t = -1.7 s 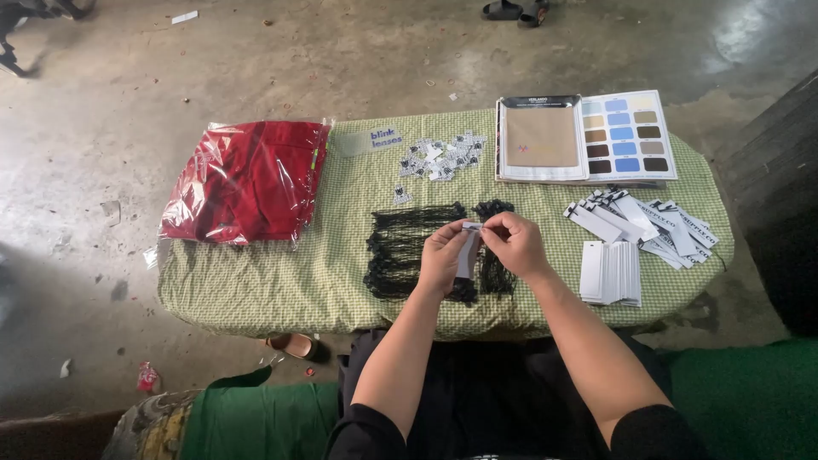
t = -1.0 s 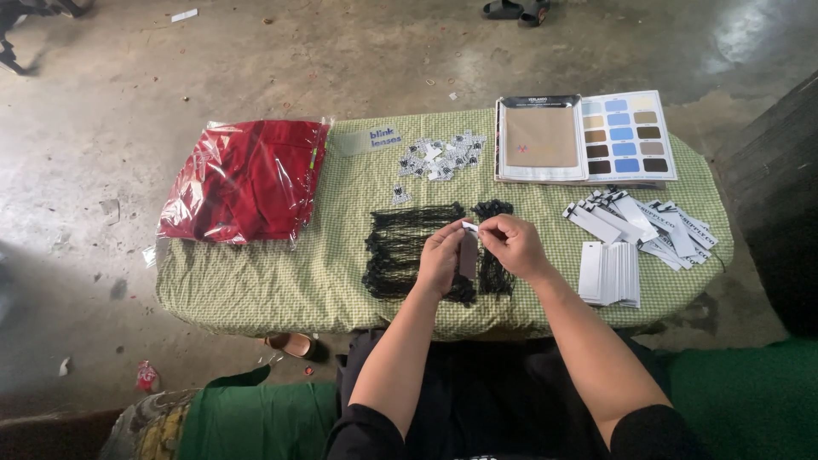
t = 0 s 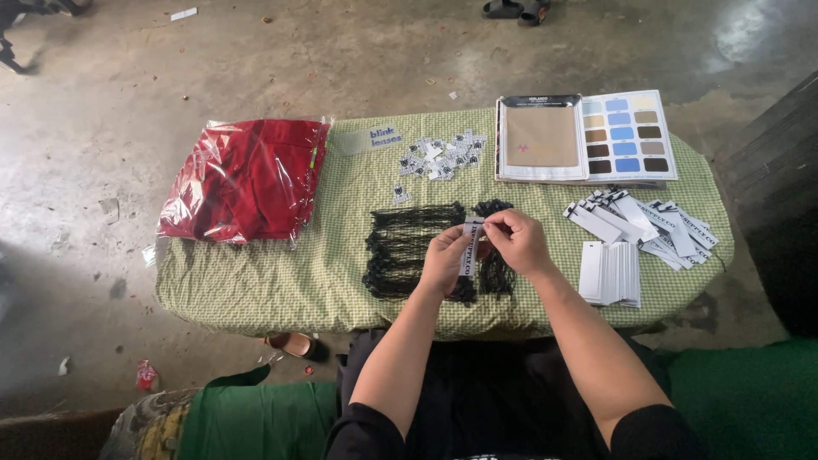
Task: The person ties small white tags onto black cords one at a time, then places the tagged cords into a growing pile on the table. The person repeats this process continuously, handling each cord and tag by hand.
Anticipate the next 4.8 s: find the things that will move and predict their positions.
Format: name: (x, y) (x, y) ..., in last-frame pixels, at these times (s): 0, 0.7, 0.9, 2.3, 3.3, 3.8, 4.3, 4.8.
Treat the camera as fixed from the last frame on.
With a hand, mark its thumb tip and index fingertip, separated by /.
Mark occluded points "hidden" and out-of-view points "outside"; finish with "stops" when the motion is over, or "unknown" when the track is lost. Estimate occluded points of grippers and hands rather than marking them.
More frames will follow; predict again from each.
left hand: (468, 234)/(477, 226) (465, 231)/(468, 225) (485, 237)/(480, 222) (478, 243)/(471, 224) (466, 231)/(479, 226) (472, 234)/(481, 230) (472, 232)/(487, 242) (469, 233)/(478, 229)

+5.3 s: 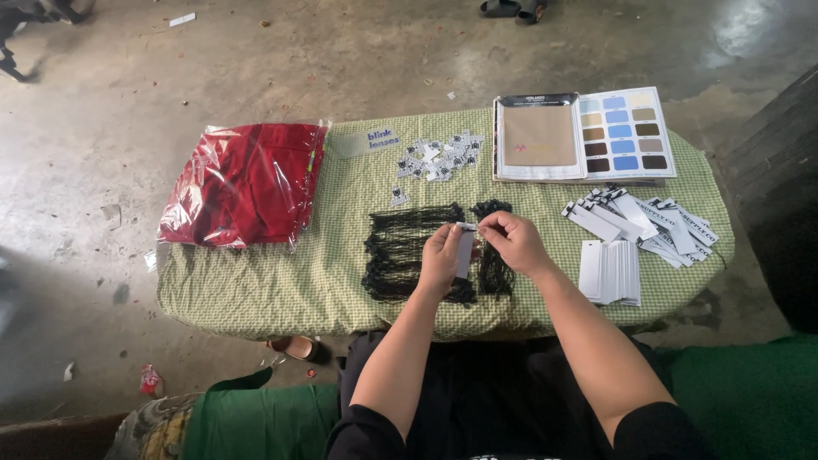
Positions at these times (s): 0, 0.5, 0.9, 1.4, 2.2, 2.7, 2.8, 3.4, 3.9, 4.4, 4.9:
white paper tag: (464, 252) (464, 252) (468, 239) (469, 245) (469, 254) (466, 258) (466, 260) (473, 257) (471, 236) (480, 247) (478, 255)
left hand: (461, 225)/(475, 232) (459, 224)/(473, 235) (469, 234)/(472, 234) (466, 245)/(466, 238) (468, 229)/(472, 236) (470, 233)/(478, 235) (471, 236)/(474, 237) (470, 239)/(474, 234) (470, 230)/(479, 229) stops

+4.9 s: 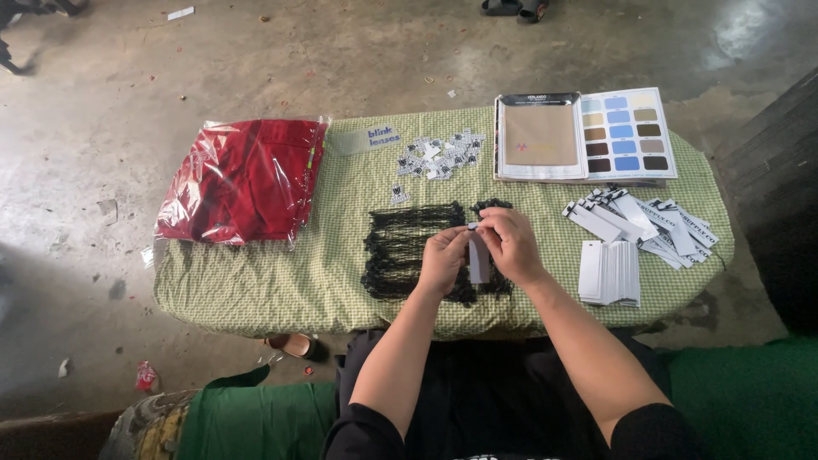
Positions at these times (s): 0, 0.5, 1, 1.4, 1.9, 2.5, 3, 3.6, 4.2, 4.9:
white paper tag: (478, 256) (463, 237) (497, 217) (593, 221) stops
white paper tag: (591, 268) (591, 268) (591, 268) (591, 268) (591, 268) (597, 269) (492, 267) (463, 264) (458, 279) (455, 292)
black cord: (472, 229) (454, 216) (480, 200) (570, 209) stops
black cord: hidden hidden hidden hidden hidden hidden hidden hidden (509, 250) (473, 288)
left hand: (465, 233)/(474, 233) (446, 225)/(452, 219) (453, 228)/(454, 219) (451, 227)/(451, 218) (448, 228)/(451, 219) (451, 227)/(455, 219) (493, 260)/(496, 250) (470, 253)/(471, 247) (481, 269)/(481, 267) (478, 293)/(476, 289)
right hand: (478, 228)/(480, 227) (474, 250)/(474, 242) (517, 230)/(511, 229) (626, 211)/(621, 206) (603, 229)/(612, 225) (588, 245)/(598, 239) (505, 239)/(502, 239) (518, 224)/(520, 229) (522, 222)/(526, 227) (464, 296)/(461, 281)

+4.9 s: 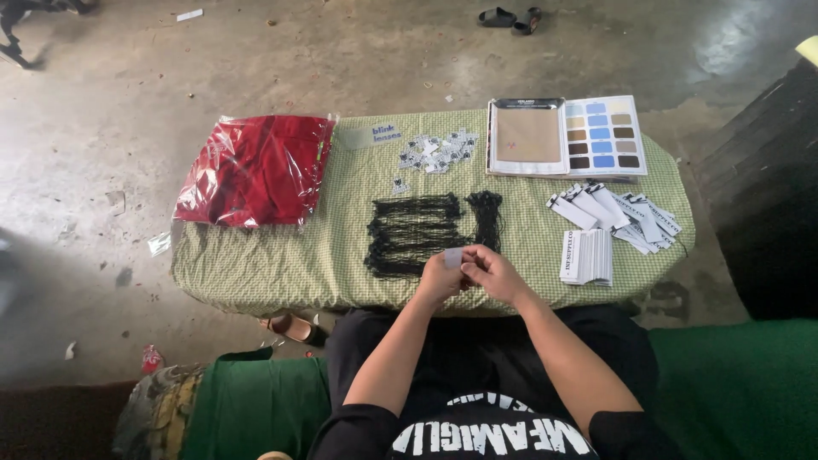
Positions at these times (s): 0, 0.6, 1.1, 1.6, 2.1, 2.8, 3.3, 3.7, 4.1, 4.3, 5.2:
white paper tag: (452, 261) (448, 282) (465, 301) (463, 281) (469, 287) (462, 305) (464, 302) (463, 299) (461, 294) (462, 299) (460, 290)
black cord: (468, 261) (477, 273) (473, 277) (468, 273) (475, 279) (472, 281) (470, 277) (467, 277) (466, 276) (466, 274) (468, 268)
left hand: (472, 269)/(470, 266) (467, 269)/(462, 265) (477, 280)/(479, 282) (468, 284)/(474, 282) (478, 295)/(483, 282) (473, 278)/(474, 279) (469, 271)/(473, 275) (463, 268)/(470, 274) (460, 265)/(466, 272) (456, 263)/(466, 269) (466, 269)/(468, 268)
right hand: (460, 267)/(458, 255) (478, 271)/(475, 271) (476, 275)/(474, 275) (472, 275)/(472, 274) (473, 277)/(476, 273) (471, 281)/(474, 277) (473, 278)/(472, 277) (473, 276)/(470, 277) (463, 280)/(469, 270) (466, 275)/(467, 271) (476, 266)/(474, 267)

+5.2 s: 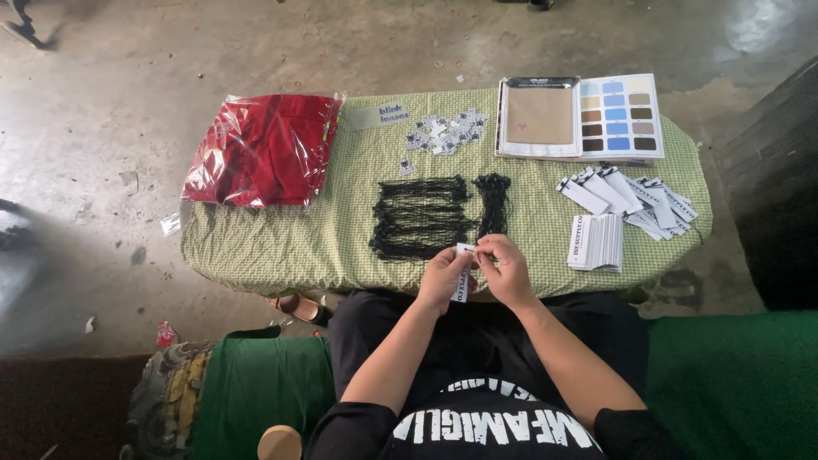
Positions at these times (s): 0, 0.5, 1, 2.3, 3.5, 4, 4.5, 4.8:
white paper tag: (461, 273) (451, 267) (447, 266) (466, 256) (468, 252) (469, 255) (465, 261) (463, 266)
left hand: (469, 253)/(472, 252) (451, 246)/(458, 251) (445, 243)/(450, 248) (467, 250)/(474, 240) (485, 267)/(467, 234) (467, 249)/(472, 241) (467, 246)/(473, 247) (460, 242)/(467, 243)
right hand: (479, 251)/(477, 251) (480, 256)/(477, 257) (499, 252)/(496, 258) (475, 245)/(472, 246) (479, 239)/(477, 244) (474, 246)/(474, 247) (479, 241)/(479, 240) (477, 249)/(478, 254)

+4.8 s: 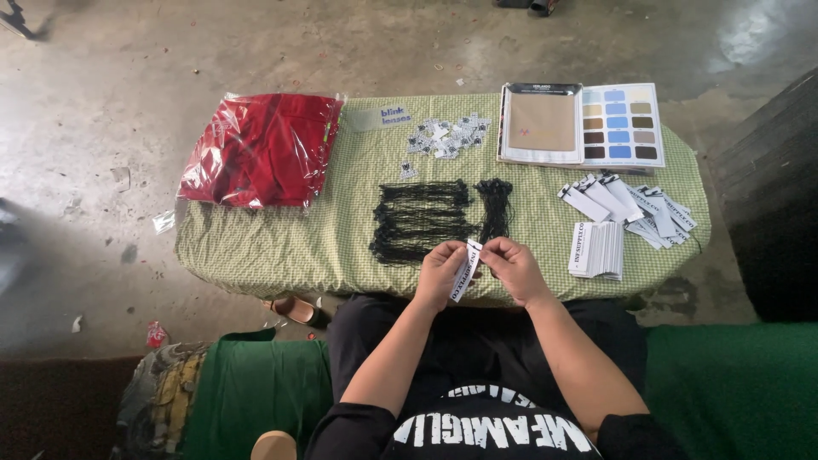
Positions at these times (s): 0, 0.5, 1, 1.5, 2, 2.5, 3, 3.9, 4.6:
left hand: (463, 247)/(470, 247) (468, 255)/(474, 245) (467, 252)/(476, 250) (476, 261)/(476, 242) (471, 258)/(477, 244) (467, 250)/(481, 252) (474, 267)/(467, 241) (466, 254)/(477, 248) (467, 250)/(474, 257)

